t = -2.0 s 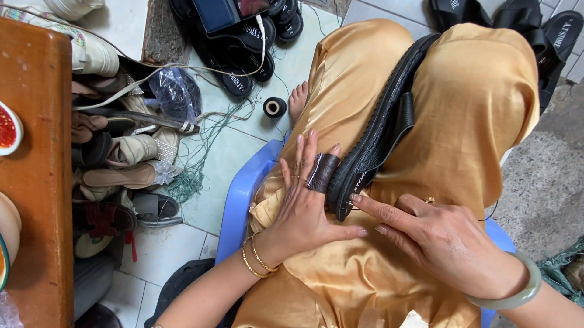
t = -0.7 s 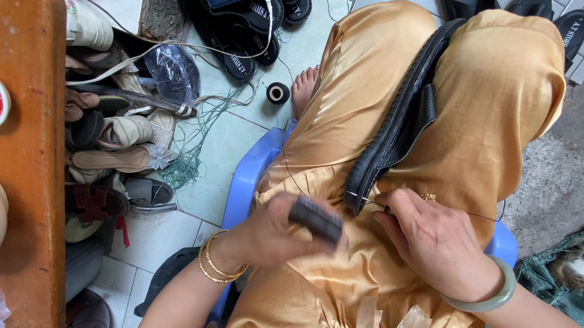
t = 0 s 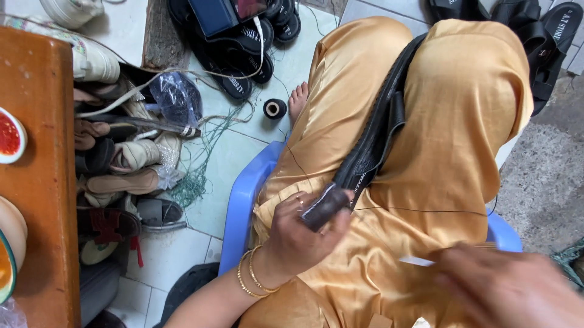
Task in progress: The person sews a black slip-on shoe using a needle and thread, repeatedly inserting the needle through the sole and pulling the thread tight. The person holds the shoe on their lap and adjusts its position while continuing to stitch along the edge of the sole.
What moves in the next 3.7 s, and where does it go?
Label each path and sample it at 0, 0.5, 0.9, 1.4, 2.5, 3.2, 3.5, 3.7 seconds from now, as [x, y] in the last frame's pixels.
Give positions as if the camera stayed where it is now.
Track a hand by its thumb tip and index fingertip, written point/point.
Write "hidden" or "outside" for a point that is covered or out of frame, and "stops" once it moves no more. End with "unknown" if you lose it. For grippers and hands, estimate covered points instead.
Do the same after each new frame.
black leather slip-on sandal: [381, 123] [384, 140] [385, 143] [378, 149] [386, 127] [389, 126] [390, 138] [386, 133]
wooden-handled stitching needle (awl): [433, 265] [383, 264] [401, 255] [551, 276] [373, 215] [373, 215] [375, 223] [367, 219]
black sewing thread: [401, 210] [358, 237] [383, 183] [327, 178] [434, 200] [424, 194] [421, 192] [412, 186]
left hand: [344, 209]/[345, 197] [355, 238]/[344, 182] [351, 238]/[338, 194] [325, 136]/[335, 151] [365, 228]/[346, 153] [322, 209]/[309, 203] [330, 220]/[341, 216] [327, 224]/[323, 201]
right hand: [436, 282]/[429, 268] [359, 272]/[363, 268] [371, 271]/[378, 277] [560, 288]/[537, 293] [393, 234]/[368, 203] [371, 227]/[381, 218] [371, 232]/[367, 197] [371, 233]/[359, 199]

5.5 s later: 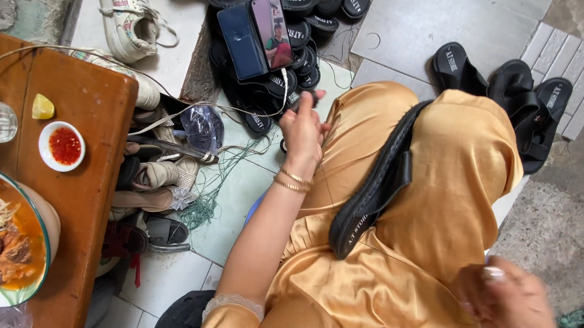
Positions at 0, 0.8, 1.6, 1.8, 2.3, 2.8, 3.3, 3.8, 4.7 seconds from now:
black leather slip-on sandal: [379, 180] [380, 171] [381, 166] [379, 165] [376, 161] [387, 161] [397, 167] [402, 167] [397, 162]
wooden-handled stitching needle (awl): [491, 278] [373, 246] [365, 243] [365, 241] [381, 245] [426, 254] [404, 258] [507, 259] [404, 245]
black sewing thread: [388, 252] [442, 236] [418, 225] [412, 213] [418, 225] [381, 245] [373, 244] [411, 255] [375, 245]
left hand: [305, 94]/[323, 96] [366, 277]/[347, 188] [317, 235]/[310, 226] [321, 263]/[333, 252] [357, 253]/[349, 200] [352, 248]/[323, 252] [357, 258]/[337, 251] [318, 264]/[300, 261] [259, 157]/[252, 147]
right hand: [476, 285]/[486, 306] [392, 269]/[370, 239] [363, 255]/[372, 246] [362, 250]/[366, 234] [403, 272]/[380, 227] [413, 254]/[411, 240] [391, 255]/[381, 248] [524, 256]/[516, 283] [419, 271]/[403, 234]

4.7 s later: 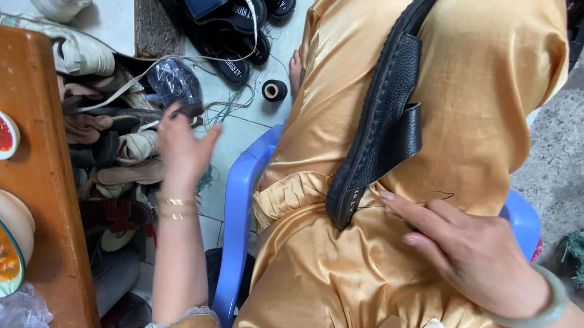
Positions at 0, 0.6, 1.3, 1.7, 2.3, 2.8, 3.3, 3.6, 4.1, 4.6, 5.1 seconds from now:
black leather slip-on sandal: [387, 111] [386, 113] [383, 113] [387, 114] [381, 113] [386, 116] [387, 118] [382, 124] [392, 119] [385, 119] [385, 117]
wooden-handled stitching needle (awl): [397, 212] [369, 213] [355, 205] [363, 209] [386, 212] [426, 232] [461, 232] [529, 246] [489, 236] [373, 209] [362, 209]
black sewing thread: [370, 207] [276, 162] [387, 194] [392, 190] [406, 190] [389, 199] [380, 223] [403, 234] [406, 205] [393, 198] [275, 149]
left hand: [226, 127]/[216, 115] [359, 231]/[345, 157] [358, 232]/[338, 154] [314, 265]/[321, 241] [361, 230]/[340, 167] [347, 245]/[317, 203] [307, 237]/[286, 238] [306, 70]/[326, 101] [223, 84]/[241, 101] [365, 249]/[335, 170] [360, 227]/[342, 157]
right hand: [415, 239]/[396, 200] [390, 234]/[362, 201] [359, 221]/[359, 207] [360, 221]/[372, 209] [422, 239]/[390, 197] [406, 234]/[399, 223] [431, 259]/[440, 254] [514, 268]/[515, 269] [466, 233]/[466, 208] [397, 232]/[368, 200] [376, 228]/[364, 205]

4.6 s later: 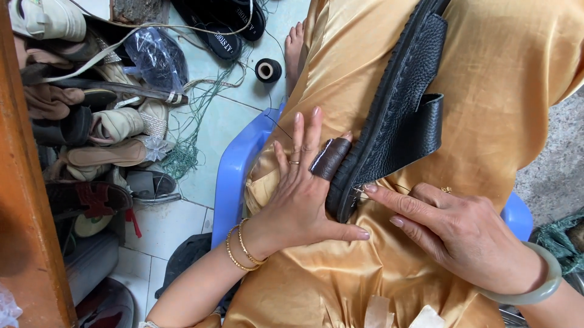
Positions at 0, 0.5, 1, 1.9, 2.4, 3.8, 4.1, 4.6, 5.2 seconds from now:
wooden-handled stitching needle (awl): [379, 199] [367, 198] [377, 202] [433, 250] [384, 218] [550, 204] [393, 205] [379, 199] [371, 198]
black sewing thread: [400, 188] [277, 131] [389, 193] [400, 200] [367, 208] [435, 206] [324, 170] [281, 141] [281, 147]
left hand: [369, 239]/[342, 157] [363, 217]/[348, 143] [331, 247]/[336, 210] [353, 218]/[352, 188] [358, 241]/[318, 207] [233, 29]/[263, 40] [338, 216]/[288, 106] [356, 230]/[345, 178] [366, 217]/[344, 145]
right hand: [401, 222]/[375, 189] [381, 218]/[370, 195] [374, 208]/[382, 196] [457, 274]/[449, 255] [376, 233]/[390, 209] [503, 205]/[521, 183] [410, 231]/[394, 193] [409, 224]/[378, 192] [377, 222]/[388, 206]

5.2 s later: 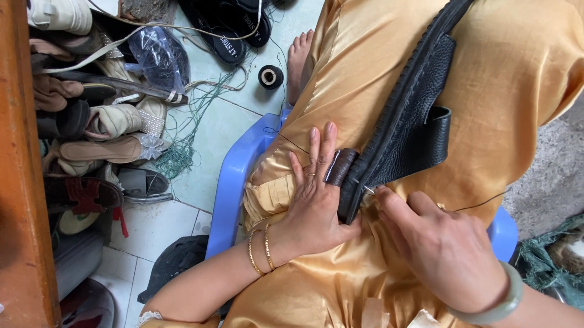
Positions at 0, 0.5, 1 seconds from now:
black leather slip-on sandal: [409, 111] [416, 122] [419, 123]
wooden-handled stitching needle (awl): [379, 197] [389, 207] [386, 209]
black sewing thread: [292, 143] [302, 166] [290, 149]
left hand: [373, 216]/[356, 143] [332, 207]/[316, 206] [349, 212]/[350, 166]
right hand: [384, 221]/[395, 205] [389, 219]/[403, 211] [394, 224]/[387, 187]

